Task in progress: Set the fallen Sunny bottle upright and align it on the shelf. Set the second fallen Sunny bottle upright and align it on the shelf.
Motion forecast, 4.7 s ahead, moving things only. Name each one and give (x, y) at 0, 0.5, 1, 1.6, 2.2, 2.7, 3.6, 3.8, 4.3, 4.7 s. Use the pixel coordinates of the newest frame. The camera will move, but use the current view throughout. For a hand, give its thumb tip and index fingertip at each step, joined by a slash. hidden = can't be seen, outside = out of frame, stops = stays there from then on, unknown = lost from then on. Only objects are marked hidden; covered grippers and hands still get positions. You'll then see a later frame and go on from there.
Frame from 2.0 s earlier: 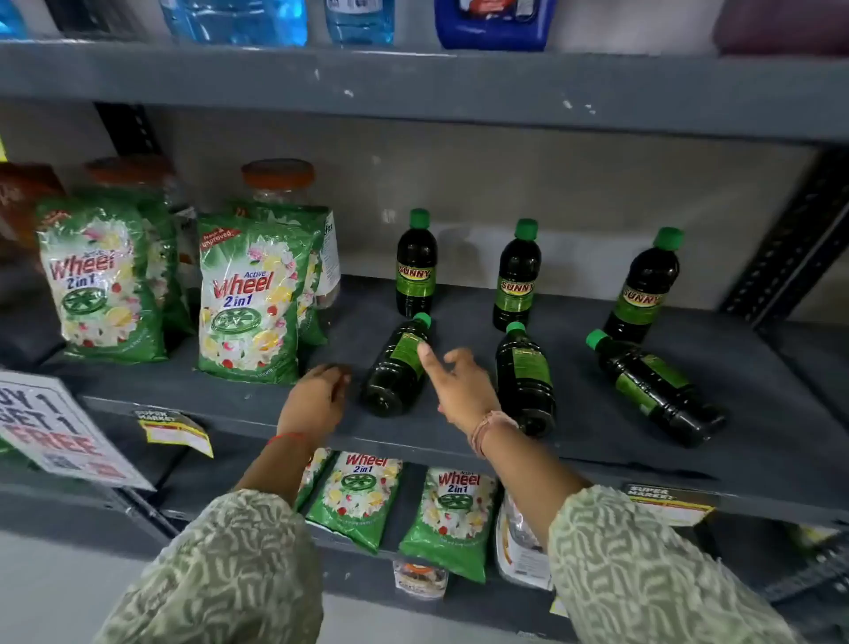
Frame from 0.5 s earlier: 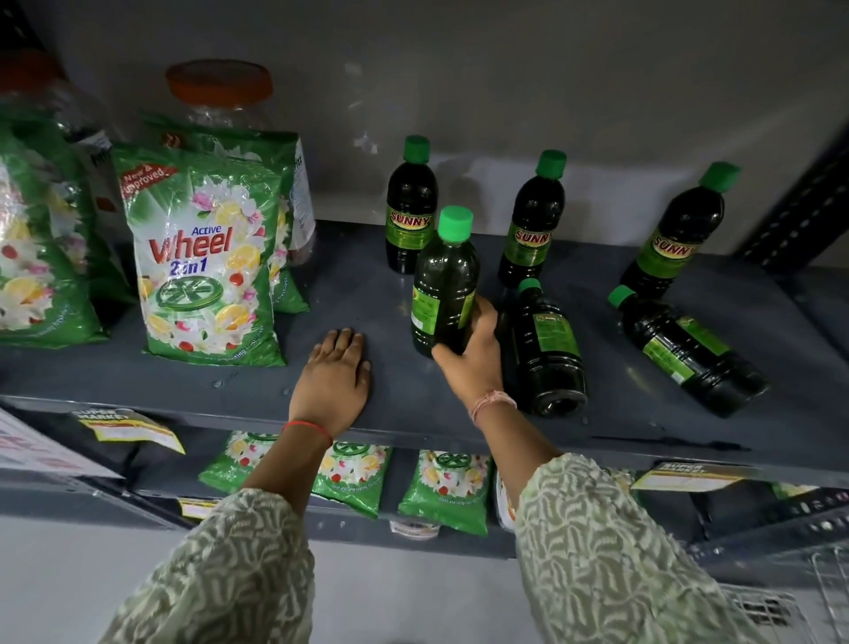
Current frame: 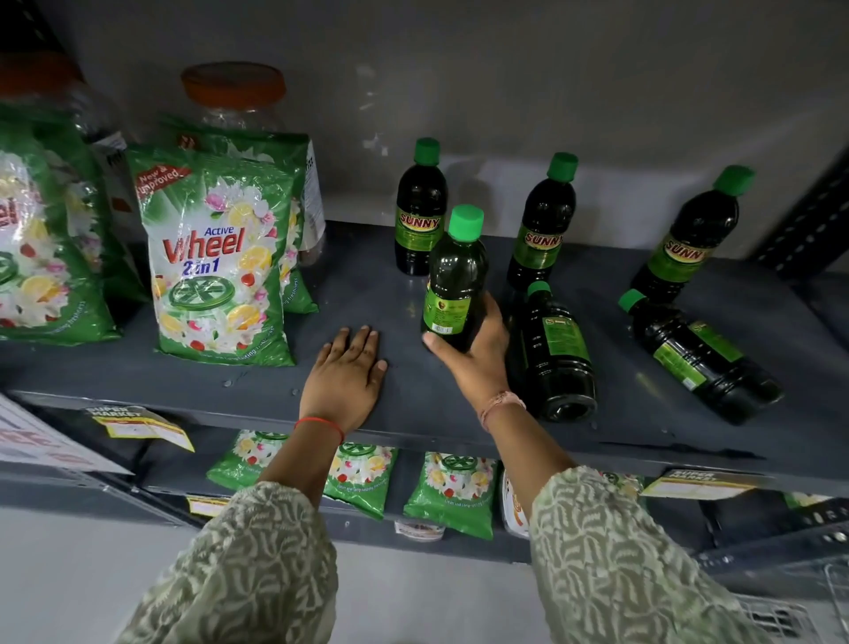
dark Sunny bottle with green cap: (455, 281) (455, 279) (453, 285) (467, 344) (465, 354) stops
dark Sunny bottle with green cap: (554, 352) (554, 352) (554, 352) (554, 352) (547, 353) (560, 295) (553, 295) (551, 301) (554, 308) (560, 356)
left hand: (381, 359)/(372, 326) (381, 358)/(372, 326) (380, 359)/(373, 327) (381, 360)/(373, 329) (403, 363)/(393, 330) stops
right hand: (421, 336)/(468, 295) (423, 321)/(477, 295) (428, 352)/(471, 305) (442, 416)/(480, 375) (511, 336)/(580, 337) (515, 337)/(582, 306) (525, 355)/(559, 321) (542, 370)/(569, 318) (523, 371)/(562, 335) (532, 428)/(564, 383)

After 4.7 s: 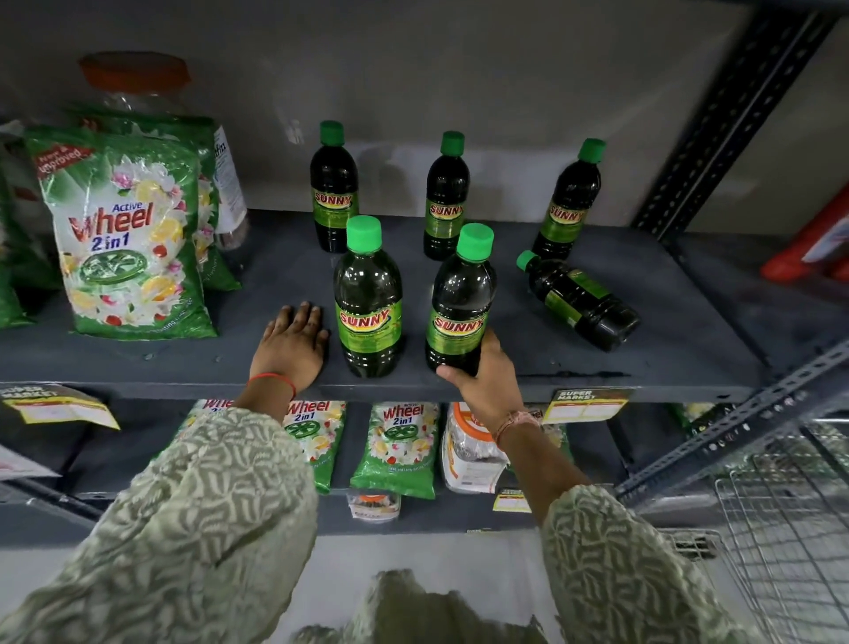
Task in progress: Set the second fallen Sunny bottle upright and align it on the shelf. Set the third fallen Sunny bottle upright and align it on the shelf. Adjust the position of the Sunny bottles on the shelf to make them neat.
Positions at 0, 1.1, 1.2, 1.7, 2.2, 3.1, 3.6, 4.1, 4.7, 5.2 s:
dark Sunny bottle with green cap: (460, 305) (457, 307) (457, 307) (457, 307) (457, 307) (457, 307) (457, 307) (457, 307) (459, 305) (479, 304)
dark Sunny bottle with green cap: (580, 300) (555, 279) (564, 259) (554, 262) (539, 263) (537, 262) (546, 302) (548, 307) (548, 307) (634, 308)
left hand: (322, 329)/(314, 304) (324, 340)/(320, 310) (323, 340)/(318, 311) (325, 338)/(321, 309) (325, 338)/(319, 308) (324, 340)/(321, 311) (327, 341)/(321, 311) (301, 328)/(296, 320) (476, 372)/(437, 340) (492, 365)/(454, 338)
right hand: (440, 368)/(467, 329) (528, 291)/(575, 284) (526, 271)/(582, 270) (516, 301)/(577, 260) (529, 321)/(550, 287) (497, 312)/(549, 295) (508, 360)/(554, 342) (504, 367)/(561, 339) (516, 367)/(558, 334) (589, 366)/(627, 340)

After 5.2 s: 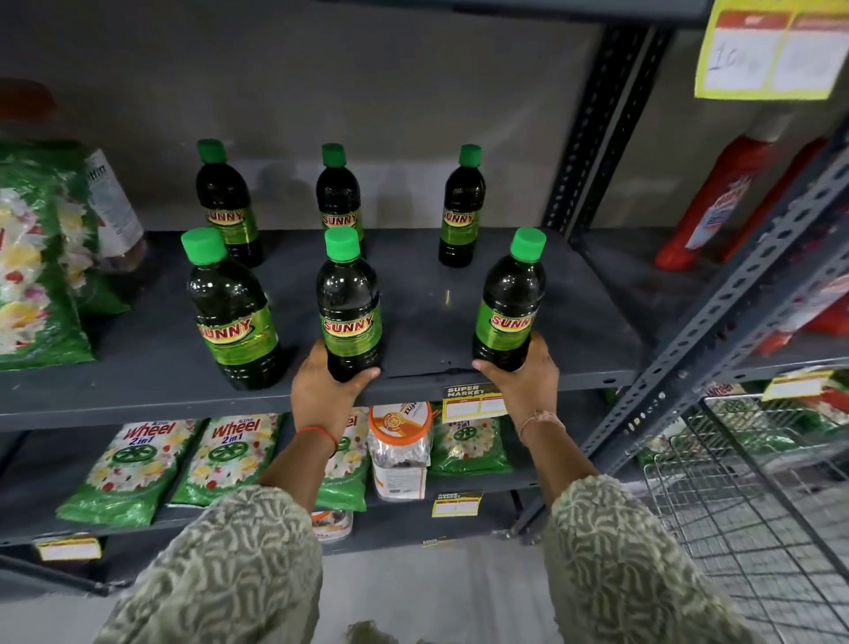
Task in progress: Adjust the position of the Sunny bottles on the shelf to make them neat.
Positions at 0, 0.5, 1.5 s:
dark Sunny bottle with green cap: (233, 313) (233, 313) (157, 315)
left hand: (377, 368)/(342, 345) (308, 379)/(241, 374) (218, 373)/(162, 357)
right hand: (475, 362)/(512, 334) (402, 386)/(450, 351) (322, 375)/(366, 330)

